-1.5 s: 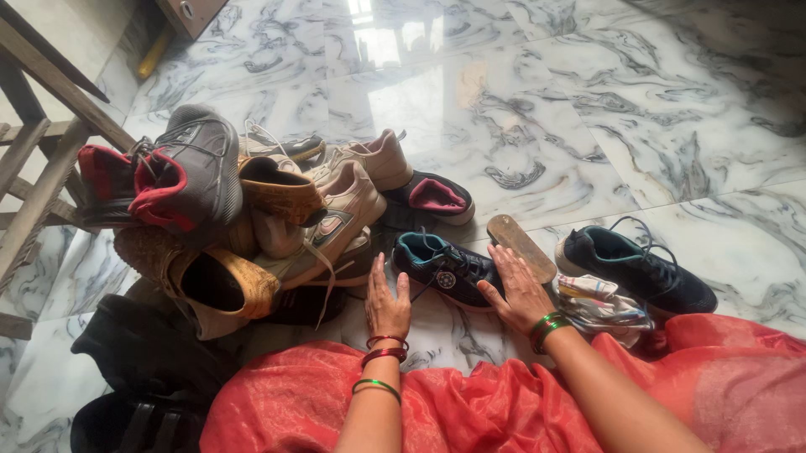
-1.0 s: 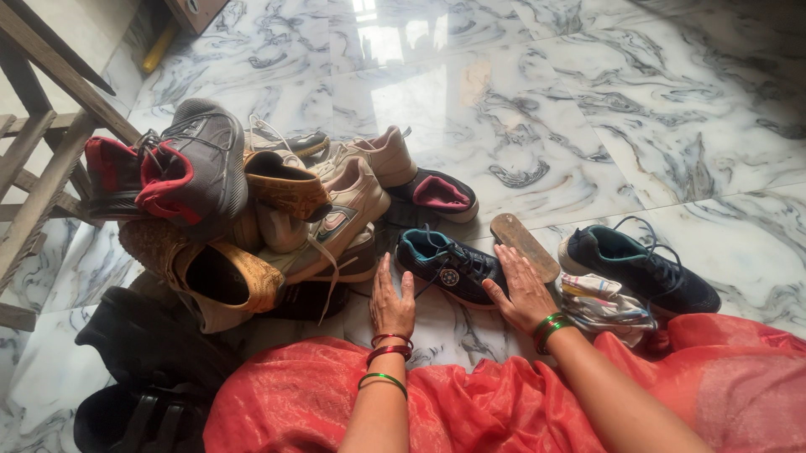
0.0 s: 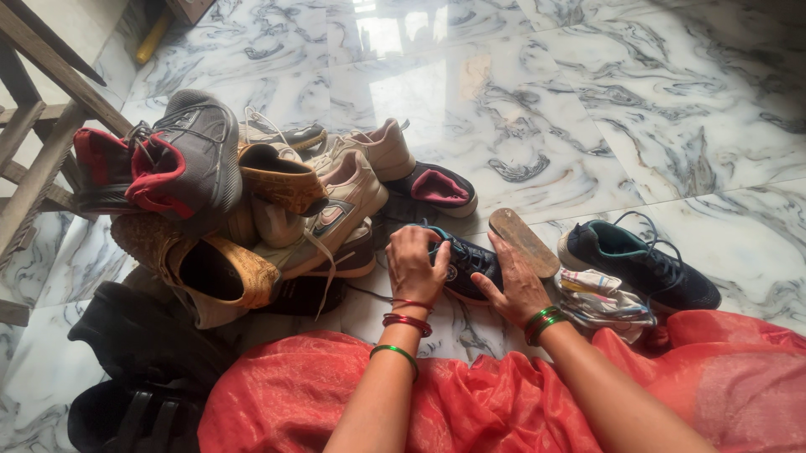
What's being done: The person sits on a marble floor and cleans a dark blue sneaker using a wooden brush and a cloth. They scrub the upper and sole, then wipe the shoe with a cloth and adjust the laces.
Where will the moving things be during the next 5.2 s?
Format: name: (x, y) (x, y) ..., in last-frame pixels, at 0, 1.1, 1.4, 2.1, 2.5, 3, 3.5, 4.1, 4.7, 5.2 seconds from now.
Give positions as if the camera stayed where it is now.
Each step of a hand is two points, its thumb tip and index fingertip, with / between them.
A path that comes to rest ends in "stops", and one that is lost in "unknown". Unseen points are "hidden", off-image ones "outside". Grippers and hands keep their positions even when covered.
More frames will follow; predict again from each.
left hand: (448, 246)/(436, 238) (464, 275)/(449, 244) (465, 275)/(446, 244) (463, 268)/(444, 245) (456, 268)/(440, 243) (452, 274)/(443, 240) (449, 279)/(436, 252) (455, 277)/(448, 290) (441, 287)/(442, 284) (435, 278)/(442, 262)
right hand: (475, 278)/(493, 233) (473, 292)/(466, 257) (473, 292)/(458, 255) (469, 294)/(461, 255) (466, 291)/(478, 246) (463, 296)/(472, 249) (467, 291)/(464, 244) (478, 283)/(453, 253) (426, 291)/(420, 270) (391, 284)/(390, 259)

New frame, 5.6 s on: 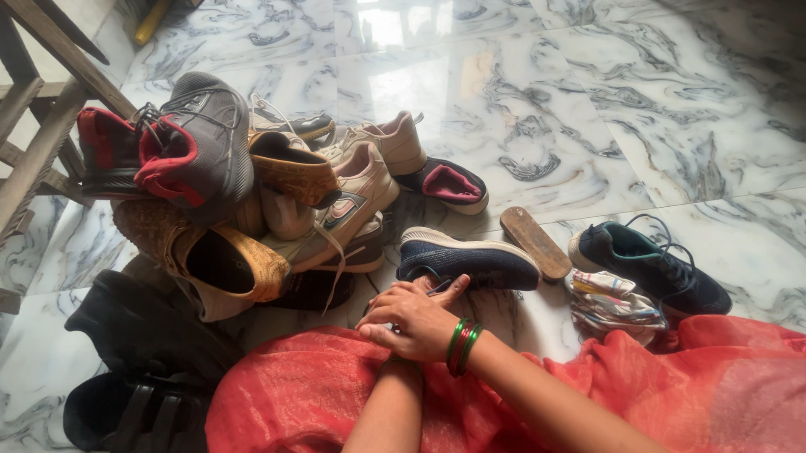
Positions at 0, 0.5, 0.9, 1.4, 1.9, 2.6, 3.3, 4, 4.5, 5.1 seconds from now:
wooden shoe brush: (535, 243) (531, 241) (532, 240) (526, 209) (508, 246) (494, 251) (487, 257) (471, 276) (505, 263) (503, 260)
left hand: (450, 291)/(453, 288) (457, 266)/(440, 298) (459, 268)/(440, 299) (458, 251)/(454, 280) (449, 258)/(457, 284) (443, 264)/(457, 275) (442, 266)/(458, 274) (440, 264)/(463, 272) (442, 264)/(456, 267) (441, 264)/(457, 269)
right hand: (370, 335)/(368, 331) (537, 248)/(539, 222) (538, 270)/(542, 229) (524, 241)/(536, 202) (504, 279)/(511, 236) (492, 286)/(502, 245) (487, 294)/(499, 254) (473, 314)/(482, 269) (495, 295)/(518, 254) (500, 295)/(514, 252)

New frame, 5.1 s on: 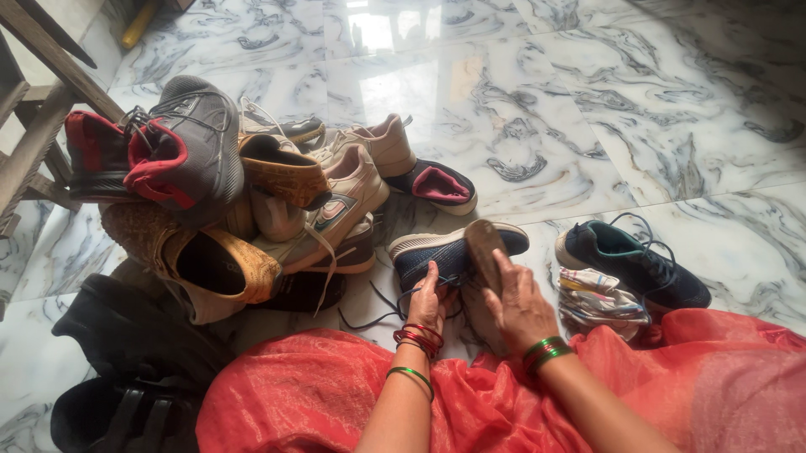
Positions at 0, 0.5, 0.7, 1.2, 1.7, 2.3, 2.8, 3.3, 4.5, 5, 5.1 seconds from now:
dark blue sneaker: (453, 255) (455, 255) (452, 256) (456, 256) (454, 256) (453, 257) (450, 259) (448, 258) (424, 237) (430, 227) (430, 227)
wooden shoe brush: (490, 258) (501, 246) (486, 256) (528, 246) (508, 247) (517, 247) (474, 258) (473, 260) (453, 218) (458, 257) (457, 267)
left hand: (430, 264)/(445, 268) (430, 264)/(445, 268) (431, 265)/(446, 268) (431, 265)/(447, 270) (430, 265)/(447, 269) (430, 264)/(446, 270) (418, 264)/(441, 265) (404, 270)/(434, 261) (425, 224)/(432, 236) (406, 217)/(436, 226) (402, 218)/(429, 227)
right hand: (487, 292)/(501, 250) (497, 281)/(513, 242) (486, 290)/(494, 251) (514, 273)/(534, 239) (502, 280)/(515, 244) (504, 275)/(524, 242) (476, 292)/(489, 255) (471, 291)/(486, 254) (459, 267)/(474, 208) (450, 293)/(471, 246) (449, 300)/(466, 256)

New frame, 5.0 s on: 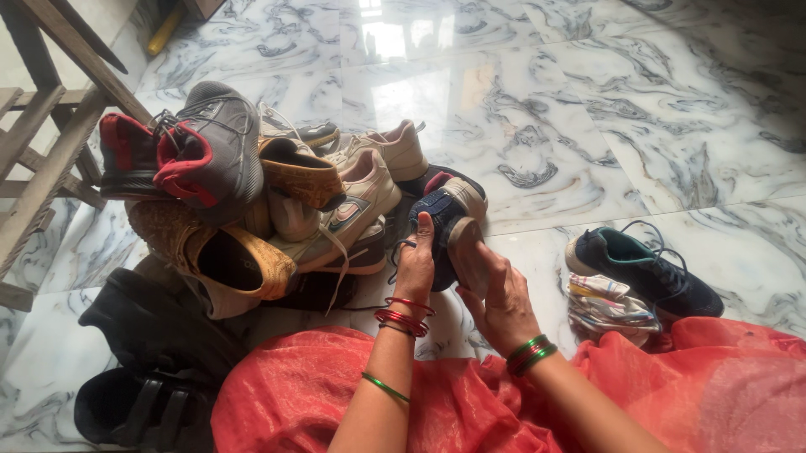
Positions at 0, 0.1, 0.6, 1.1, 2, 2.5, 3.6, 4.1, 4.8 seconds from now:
dark blue sneaker: (443, 226) (443, 226) (426, 226) (434, 220) (425, 224) (424, 228) (393, 238) (439, 269) (438, 270)
wooden shoe brush: (470, 255) (469, 265) (463, 258) (451, 251) (454, 249) (458, 271) (495, 288) (516, 253) (477, 267)
left hand: (420, 216)/(449, 226) (416, 217)/(442, 227) (395, 210)/(423, 220) (408, 210)/(435, 218) (392, 212)/(414, 214) (388, 213)/(410, 223) (418, 233)/(399, 244) (410, 274)/(435, 276) (422, 280)/(450, 276)
right hand: (462, 291)/(483, 245) (461, 298)/(478, 255) (458, 296)/(476, 248) (450, 291)/(465, 242) (441, 281)/(463, 237) (448, 304)/(467, 260) (500, 314)/(505, 275) (521, 277)/(526, 246) (485, 303)/(482, 261)

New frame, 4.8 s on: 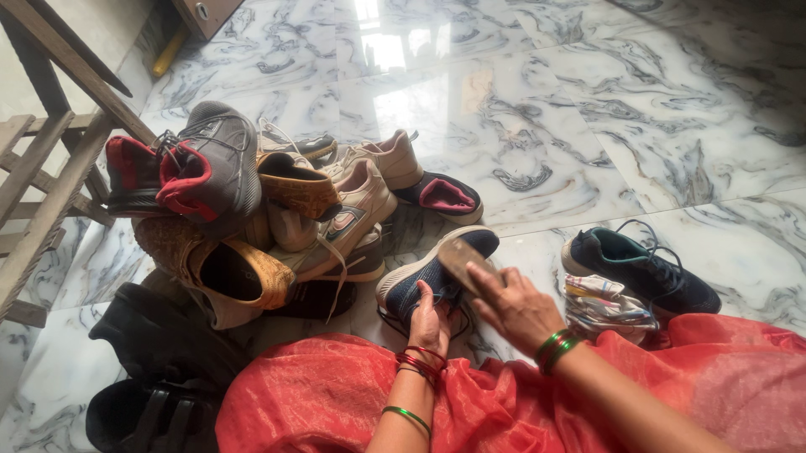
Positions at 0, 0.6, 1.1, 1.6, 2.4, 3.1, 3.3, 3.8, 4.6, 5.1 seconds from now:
dark blue sneaker: (435, 272) (434, 273) (435, 271) (437, 268) (444, 277) (446, 274) (449, 273) (449, 272) (446, 276) (449, 279)
wooden shoe brush: (470, 268) (459, 274) (504, 248) (532, 258) (481, 260) (505, 258) (542, 255) (518, 259) (468, 272) (508, 259)
left hand: (418, 282)/(447, 277) (418, 280)/(446, 276) (428, 276)/(447, 279) (431, 276)/(441, 283) (420, 262)/(428, 287) (421, 255)/(432, 273) (421, 253)/(434, 272) (424, 252)/(431, 271) (434, 253)/(432, 271) (439, 250)/(436, 269)
right hand: (479, 303)/(474, 262) (471, 313)/(467, 272) (504, 278)/(513, 246) (523, 278)/(541, 249) (482, 297)/(488, 256) (501, 287)/(512, 253) (528, 272)/(554, 242) (509, 288)/(525, 250) (473, 310)/(480, 265) (499, 286)/(515, 252)

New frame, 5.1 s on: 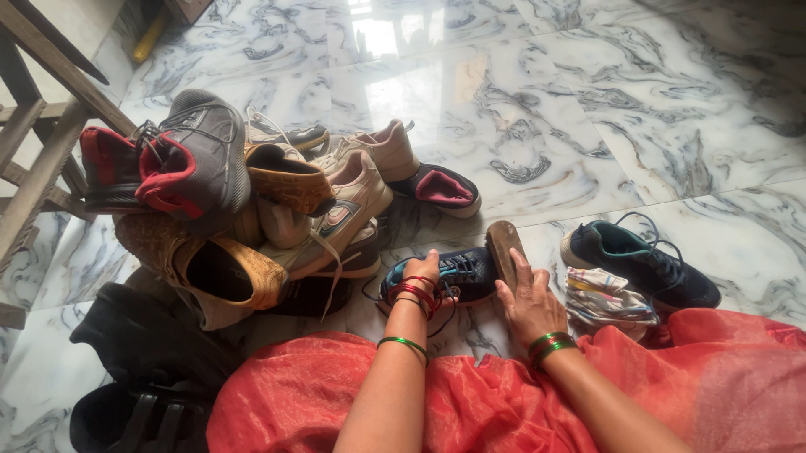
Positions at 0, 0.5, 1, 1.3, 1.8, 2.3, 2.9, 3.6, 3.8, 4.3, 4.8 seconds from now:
wooden shoe brush: (508, 257) (518, 258) (504, 261) (506, 261) (501, 261) (501, 261) (502, 260) (503, 256) (472, 274) (516, 248) (480, 260)
left hand: (435, 247)/(432, 266) (435, 246)/(431, 265) (434, 247)/(431, 267) (442, 266)/(445, 271) (455, 296)/(421, 289) (337, 237)/(392, 252) (431, 307)/(416, 294) (433, 293)/(423, 292) (428, 287)/(420, 286) (419, 281)/(410, 282) (415, 278)/(409, 280)
right hand: (499, 284)/(514, 249) (509, 282)/(527, 250) (498, 290)/(512, 255) (500, 288)/(515, 256) (496, 289)/(510, 256) (496, 287)/(511, 254) (496, 288)/(511, 254) (503, 272)/(513, 247) (476, 294)/(481, 265) (508, 262)/(521, 234) (485, 286)/(491, 256)

